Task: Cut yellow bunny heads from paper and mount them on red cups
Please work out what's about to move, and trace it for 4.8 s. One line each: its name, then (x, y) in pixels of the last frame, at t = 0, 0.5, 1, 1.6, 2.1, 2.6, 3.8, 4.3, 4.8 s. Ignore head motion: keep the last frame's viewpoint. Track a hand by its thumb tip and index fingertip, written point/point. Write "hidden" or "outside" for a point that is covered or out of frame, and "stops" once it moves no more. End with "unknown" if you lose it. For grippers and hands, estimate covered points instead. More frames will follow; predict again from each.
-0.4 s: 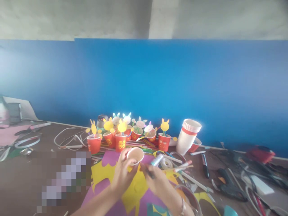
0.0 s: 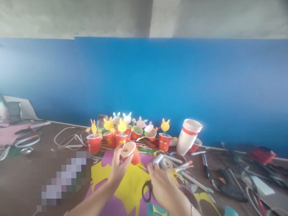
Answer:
red paper cup: (131, 153) (134, 161) (135, 171) (136, 176) (137, 171) (138, 171) (139, 167) (148, 187) (153, 202)
thin wooden stick: (177, 169) (173, 163) (168, 158) (151, 162) (149, 165) (149, 165) (147, 169) (138, 167) (170, 144)
left hand: (131, 153)/(127, 152) (130, 154)/(126, 146) (137, 167)/(141, 164) (134, 179)/(143, 164) (138, 186)/(143, 166) (140, 187)/(145, 166) (145, 181)/(146, 165) outside/(154, 181) outside/(162, 201)
right hand: (156, 179)/(148, 170) (174, 168)/(168, 168) (172, 158)/(169, 161) (160, 164)/(157, 168) (159, 163)/(156, 170) (160, 164)/(159, 174) (160, 170)/(156, 175) (149, 158)/(148, 168) (170, 139)/(167, 146)

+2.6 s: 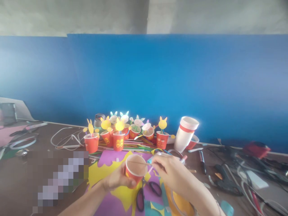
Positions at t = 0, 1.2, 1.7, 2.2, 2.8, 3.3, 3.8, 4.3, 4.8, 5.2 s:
red paper cup: (135, 169) (136, 166) (146, 185) (150, 200) (140, 177) (138, 178) (138, 178) (142, 190) (132, 158) (132, 159)
thin wooden stick: (146, 164) (144, 167) (135, 166) (166, 143) (173, 140) (155, 157) (150, 160) (148, 160) (156, 155) (150, 159)
left hand: (136, 185)/(142, 164) (142, 179)/(143, 163) outside/(151, 179) outside/(159, 199) (135, 180)/(145, 168) (130, 190)/(143, 175) (130, 191)/(144, 172) outside/(140, 180) (132, 162)/(132, 147) (137, 164)/(134, 147)
right hand: (157, 163)/(156, 172) (157, 168)/(153, 173) (146, 157)/(145, 167) (166, 137)/(164, 144) (171, 141)/(165, 148) (147, 158)/(144, 157) (145, 163)/(148, 171) (148, 174)/(150, 174) (147, 160)/(147, 158) (141, 159)/(141, 165)

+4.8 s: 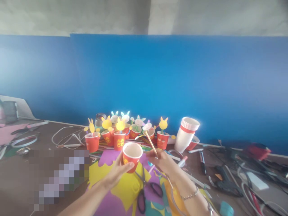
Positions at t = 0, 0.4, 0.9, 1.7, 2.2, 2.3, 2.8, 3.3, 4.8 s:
red paper cup: (132, 157) (132, 159) (134, 159) (133, 161) (134, 164) (134, 165) (133, 164) (137, 160) (134, 160)
thin wooden stick: (157, 155) (151, 159) (152, 161) (150, 158) (143, 162) (148, 160) (162, 149) (148, 158) (147, 157)
left hand: (132, 162)/(132, 147) (137, 163)/(134, 147) (139, 166)/(134, 146) (138, 162)/(135, 151) (138, 159)/(141, 163) (138, 161)/(141, 160) (133, 159)/(139, 161) (142, 172)/(139, 153) (138, 167)/(133, 151)
right hand: (147, 160)/(147, 158) (141, 159)/(142, 165) (143, 161)/(145, 164) (143, 159)/(144, 163) (147, 164)/(144, 167) (146, 164)/(145, 168) (156, 148)/(158, 155) (144, 159)/(147, 167) (152, 158)/(148, 160)

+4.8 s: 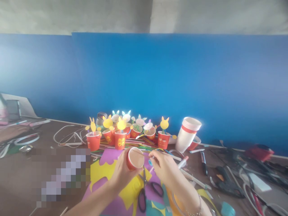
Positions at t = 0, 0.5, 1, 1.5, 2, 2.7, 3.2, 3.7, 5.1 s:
red paper cup: (135, 159) (137, 162) (130, 153) (130, 159) (125, 152) (121, 154) (122, 154) (124, 154) (136, 161)
black-handled scissors: (147, 187) (147, 187) (147, 187) (144, 187) (143, 182) (130, 175) (131, 175) (131, 175) (143, 183)
thin wooden stick: (148, 157) (144, 160) (155, 158) hidden hidden hidden hidden hidden (168, 142)
left hand: (139, 167)/(134, 151) (140, 170)/(137, 153) (136, 158)/(130, 148) (128, 154)/(130, 150) (124, 146)/(129, 146) (118, 146)/(123, 151) (118, 146)/(124, 151) (123, 148)/(129, 156) (137, 166)/(132, 150)
right hand: (153, 158)/(149, 160) (149, 165)/(140, 161) (163, 159)/(157, 162) (155, 183)/(146, 178) (151, 178)/(142, 161) (138, 176)/(129, 162) (139, 177)/(129, 162) (140, 178)/(130, 165) (171, 144)/(165, 141)

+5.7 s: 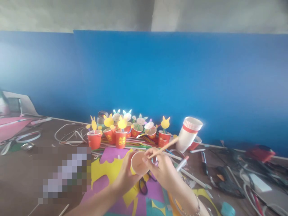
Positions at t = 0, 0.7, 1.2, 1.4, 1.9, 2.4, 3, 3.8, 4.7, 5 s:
red paper cup: (139, 163) (139, 163) (139, 166) (140, 168) (139, 171) (141, 169) (140, 171) (139, 163) (130, 153) (127, 149)
thin wooden stick: (160, 151) (160, 167) (156, 175) (157, 179) (155, 178) (163, 165) (158, 181) (150, 162) (142, 170) (146, 180)
left hand: (145, 170)/(140, 153) (144, 169)/(139, 153) (144, 170)/(140, 155) (143, 173)/(140, 157) (144, 173)/(141, 160) (145, 180)/(139, 157) (146, 177)/(139, 160) (147, 171)/(144, 155) (132, 150)/(132, 150) (129, 148)/(129, 148)
right hand: (146, 156)/(146, 158) (146, 158)/(150, 167) (145, 164)/(146, 172) (145, 167)/(144, 175) (143, 164)/(146, 174) (152, 154)/(158, 168) (144, 163)/(149, 177) (151, 157)/(145, 149) (150, 179)/(155, 189) (147, 181)/(147, 185)

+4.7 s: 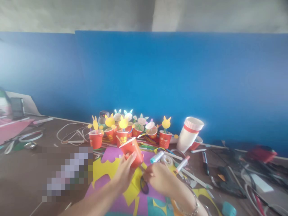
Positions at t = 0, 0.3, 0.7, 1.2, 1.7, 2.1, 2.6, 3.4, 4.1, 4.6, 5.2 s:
red paper cup: (132, 153) (129, 148) (128, 148) (128, 150) (130, 152) (124, 148) (128, 150) (133, 153) (133, 156) (139, 164) (144, 162)
thin wooden stick: (143, 169) (147, 179) (149, 174) (152, 177) (147, 167) (155, 181) (143, 162) (152, 161) (151, 170) (161, 149) (155, 155)
left hand: (133, 149)/(133, 150) (131, 147)/(130, 147) (129, 146)/(133, 145) (130, 149)/(135, 150) (135, 153)/(136, 154) (128, 146)/(130, 146) (129, 148)/(135, 152) (138, 160)/(140, 151) (142, 168)/(143, 161) (141, 170)/(135, 153) (145, 171)/(139, 152)
right hand: (151, 179)/(156, 188) (149, 181)/(148, 184) (144, 162)/(142, 171) (143, 163)/(142, 172) (144, 164)/(140, 167) (147, 171)/(147, 178) (142, 162)/(141, 163) (141, 160)/(142, 163) (145, 163)/(150, 166) (158, 155)/(160, 157) (152, 160)/(150, 160)

